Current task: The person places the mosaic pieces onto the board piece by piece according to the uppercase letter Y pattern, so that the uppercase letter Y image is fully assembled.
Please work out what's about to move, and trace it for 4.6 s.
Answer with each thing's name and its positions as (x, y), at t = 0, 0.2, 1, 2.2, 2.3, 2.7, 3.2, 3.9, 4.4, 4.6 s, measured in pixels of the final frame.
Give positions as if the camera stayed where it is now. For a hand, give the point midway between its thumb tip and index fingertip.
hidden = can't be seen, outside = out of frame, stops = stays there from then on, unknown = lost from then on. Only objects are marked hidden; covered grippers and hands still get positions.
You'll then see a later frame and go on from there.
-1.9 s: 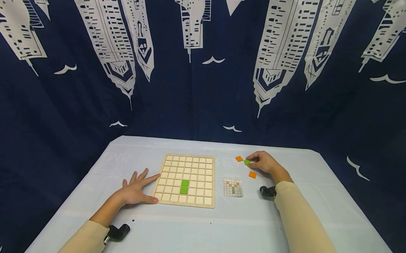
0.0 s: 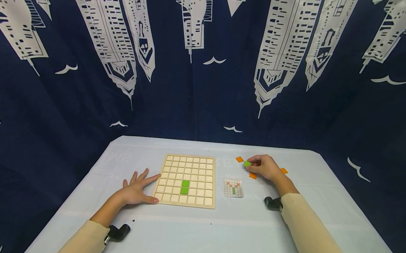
green square mosaic tile: (247, 164) (247, 164) (241, 169) (225, 177) (223, 178) (215, 179) (207, 179) (197, 177) (192, 175) (190, 175)
right hand: (251, 165) (251, 166) (246, 171) (230, 180) (228, 181) (221, 182) (212, 182) (202, 180) (196, 178) (194, 177)

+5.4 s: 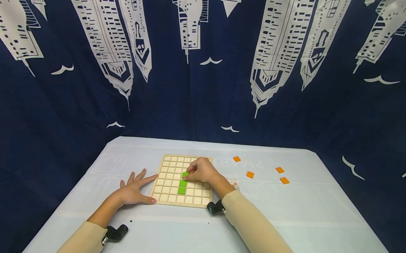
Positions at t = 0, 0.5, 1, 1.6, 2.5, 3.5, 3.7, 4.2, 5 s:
right hand: (190, 177) (189, 177) (189, 178) (190, 177) (207, 172) (245, 173) (255, 174) (278, 173) (288, 179)

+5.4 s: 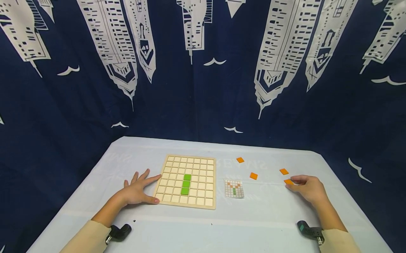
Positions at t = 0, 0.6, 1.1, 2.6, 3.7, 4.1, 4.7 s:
orange square mosaic tile: (289, 183) (288, 182) (288, 183) (266, 181) (251, 179) (242, 179) (228, 179)
right hand: (294, 183) (295, 184) (294, 185) (271, 183) (256, 180) (248, 181) (232, 181)

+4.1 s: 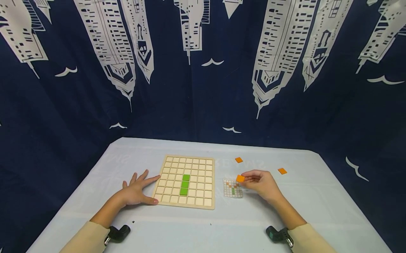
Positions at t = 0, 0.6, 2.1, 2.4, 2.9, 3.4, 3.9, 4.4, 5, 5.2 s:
orange square mosaic tile: (240, 179) (226, 178) (192, 174) (187, 171) (182, 166) (178, 165) (175, 164) stops
right hand: (246, 181) (231, 180) (198, 175) (193, 172) (187, 167) (183, 166) (179, 164) stops

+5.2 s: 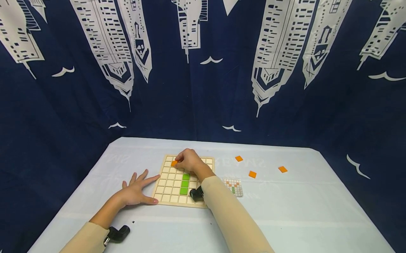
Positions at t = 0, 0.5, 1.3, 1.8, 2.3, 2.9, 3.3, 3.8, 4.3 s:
right hand: (179, 164) (180, 163) (193, 159) (209, 158) (227, 161) (245, 165) (252, 170) (257, 173) (256, 174)

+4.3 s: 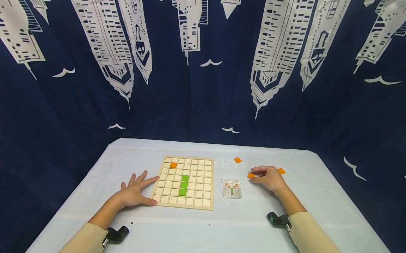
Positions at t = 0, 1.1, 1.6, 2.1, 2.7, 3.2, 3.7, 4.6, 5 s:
orange square mosaic tile: (251, 176) (251, 176) (251, 176) (251, 176) (250, 175) (246, 173) (241, 173) (230, 176) (224, 177)
right hand: (254, 176) (255, 177) (255, 177) (255, 178) (253, 176) (250, 174) (245, 174) (234, 177) (229, 178)

